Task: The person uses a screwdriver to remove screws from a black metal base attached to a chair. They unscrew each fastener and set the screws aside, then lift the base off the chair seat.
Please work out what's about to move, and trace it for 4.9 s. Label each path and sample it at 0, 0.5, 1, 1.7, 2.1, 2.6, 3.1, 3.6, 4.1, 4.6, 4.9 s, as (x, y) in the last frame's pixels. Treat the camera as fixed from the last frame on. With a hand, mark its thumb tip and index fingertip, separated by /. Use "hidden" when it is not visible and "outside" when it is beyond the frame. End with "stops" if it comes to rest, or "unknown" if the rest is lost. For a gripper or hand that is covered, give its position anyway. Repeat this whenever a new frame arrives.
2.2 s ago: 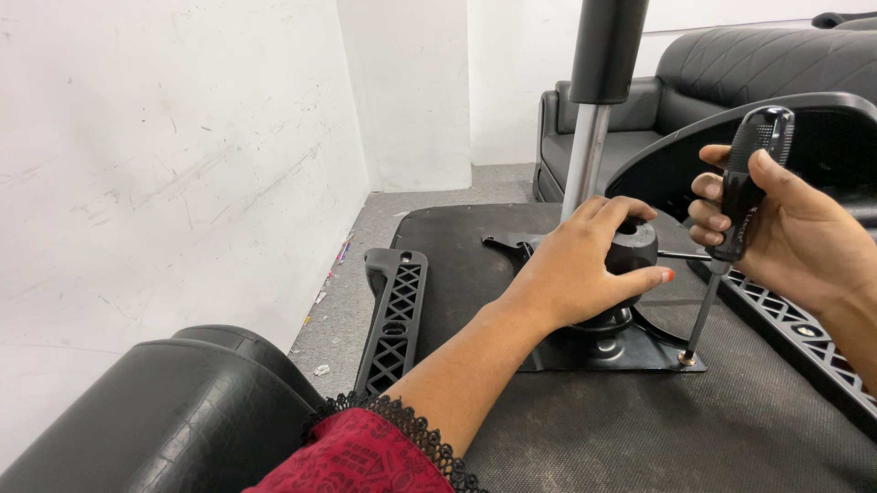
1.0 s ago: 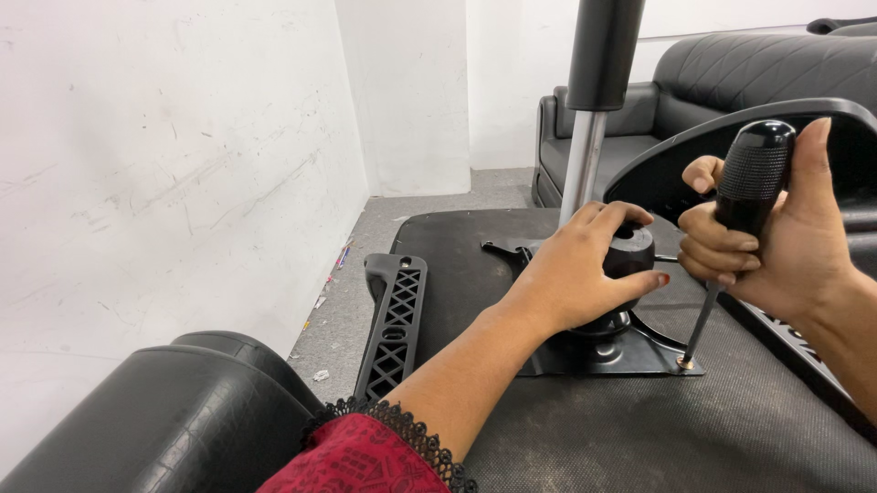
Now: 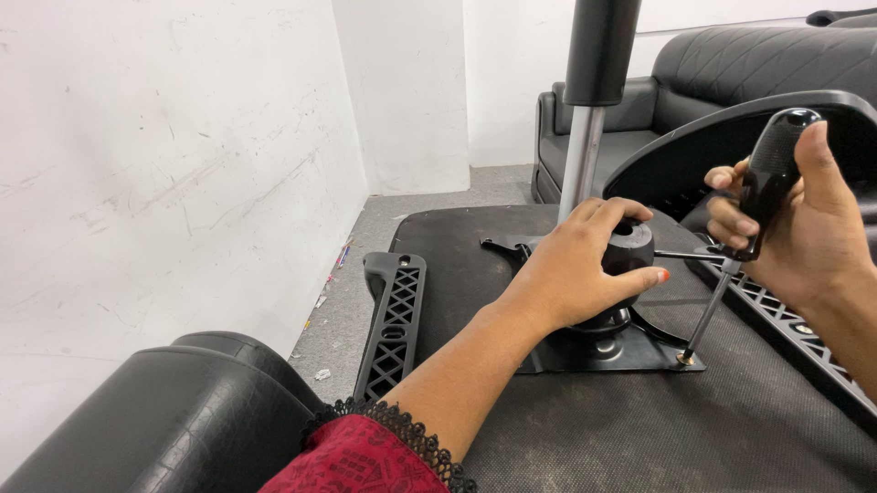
black-handled screwdriver: (747, 230) (729, 230) (738, 230) (712, 229) (714, 227) (700, 228) (676, 232) (689, 228) (680, 232) (708, 229) (708, 230)
right hand: (833, 128)/(754, 194) (807, 125)/(711, 176) (838, 128)/(735, 178) (755, 141)/(687, 189) (683, 191)/(676, 209) (676, 239)/(680, 208) (676, 226)/(659, 217) (677, 231)/(669, 208) (684, 220)/(664, 206) (688, 216)/(677, 207) (693, 224)/(690, 188)

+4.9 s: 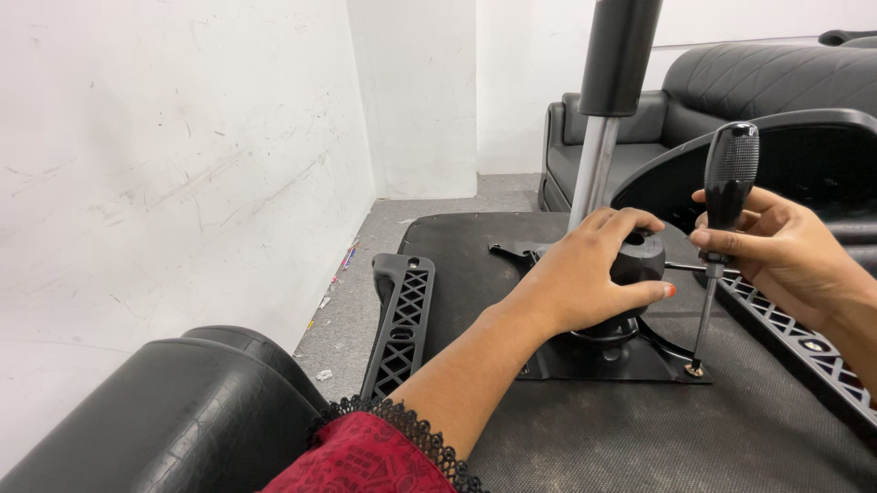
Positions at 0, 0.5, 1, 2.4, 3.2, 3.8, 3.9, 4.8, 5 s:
black-handled screwdriver: (718, 242) (712, 246) (713, 244) (705, 245) (708, 246) (712, 245) (709, 245) (696, 245) (713, 242)
left hand: (671, 297)/(658, 228) (669, 299)/(656, 230) (669, 297)/(656, 230) (664, 305)/(605, 244) stops
right hand: (703, 235)/(700, 200) (717, 226)/(692, 206) (699, 233)/(697, 204) (704, 221)/(688, 210) (698, 225)/(692, 212) (700, 226)/(692, 208) (698, 226)/(691, 203) (714, 218)/(688, 201) (703, 219)/(694, 203)

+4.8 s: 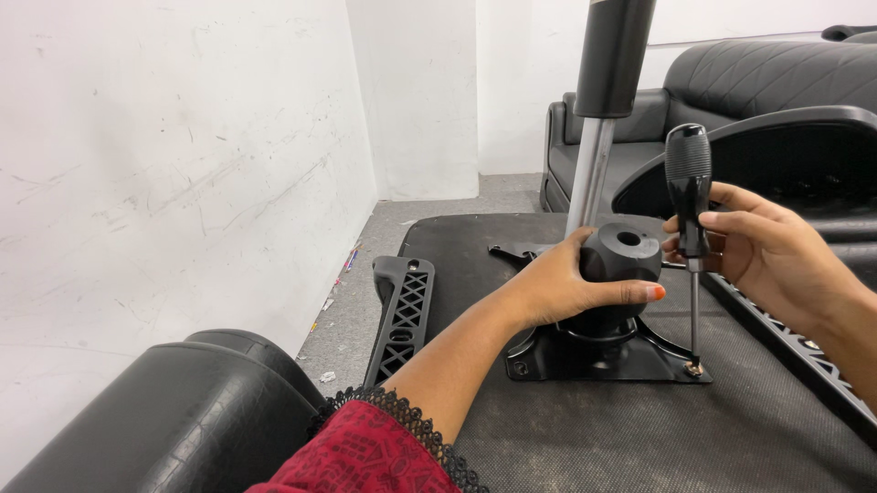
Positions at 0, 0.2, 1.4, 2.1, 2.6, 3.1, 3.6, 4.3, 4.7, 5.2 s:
black-handled screwdriver: (692, 242) (709, 240) (704, 239) (707, 238) (704, 238) (695, 241) (705, 234) (699, 235) (718, 233) (709, 233)

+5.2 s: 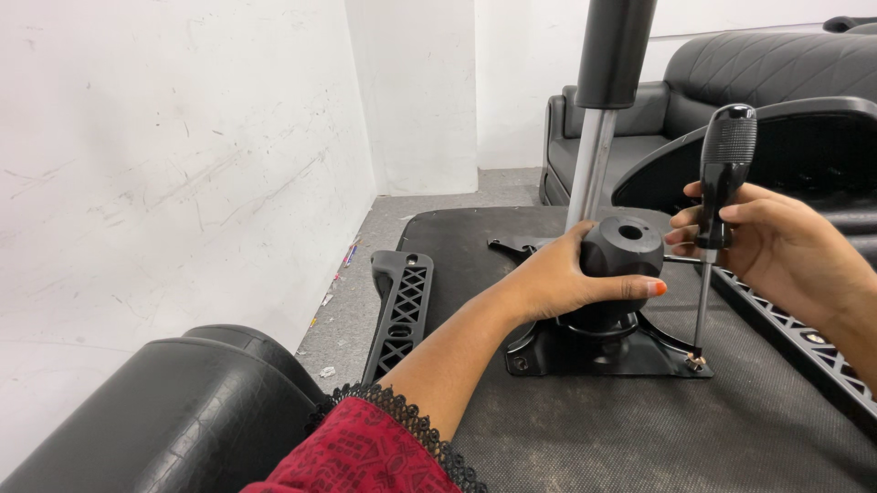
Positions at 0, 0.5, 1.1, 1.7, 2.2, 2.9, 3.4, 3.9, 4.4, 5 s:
right hand: (722, 209)/(688, 200) (709, 211)/(697, 198) (706, 219)/(703, 191) (713, 206)/(691, 204) (708, 219)/(701, 192) (712, 211)/(698, 200) (703, 216)/(696, 194) stops

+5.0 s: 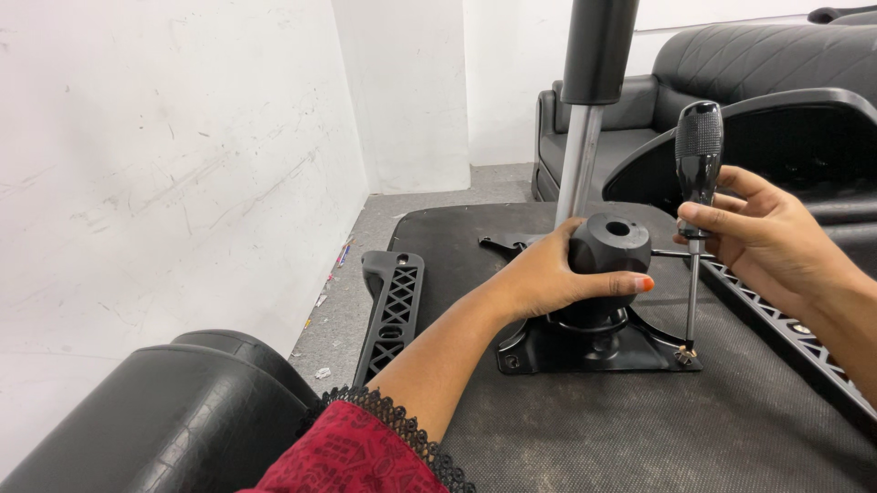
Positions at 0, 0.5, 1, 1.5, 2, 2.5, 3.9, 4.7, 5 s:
black-handled screwdriver: (696, 223) (693, 243) (710, 229) (736, 220) (718, 218) (707, 222) (681, 246) (739, 211) (737, 215)
right hand: (688, 211)/(685, 187) (702, 204)/(676, 205) (716, 180)/(699, 184) (742, 166)/(728, 164) (707, 188)/(710, 174) (730, 184)/(702, 175) (698, 220)/(674, 201) (750, 170)/(739, 148) (742, 178)/(734, 150)

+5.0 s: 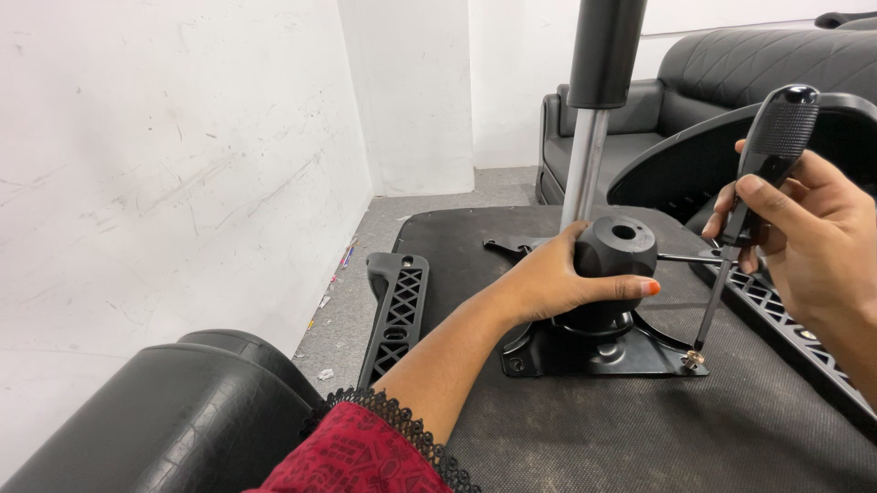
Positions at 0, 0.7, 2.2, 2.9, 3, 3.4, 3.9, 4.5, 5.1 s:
black-handled screwdriver: (744, 219) (747, 219) (741, 222) (705, 234) (700, 238) (711, 236) (739, 218) (714, 328) (732, 341)
left hand: (647, 295)/(594, 235) (653, 296)/(596, 237) (651, 294)/(595, 235) (644, 298)/(591, 237) (645, 298)/(592, 237) (646, 296)/(592, 237) (650, 295)/(596, 235) (666, 266)/(659, 204) (669, 273)/(661, 233)
right hand: (750, 183)/(741, 154) (752, 180)/(746, 153) (753, 182)/(748, 160) (718, 214)/(707, 183) (717, 209)/(695, 185) (705, 230)/(704, 191) (748, 183)/(737, 182) (649, 296)/(666, 265) (687, 343)/(693, 333)

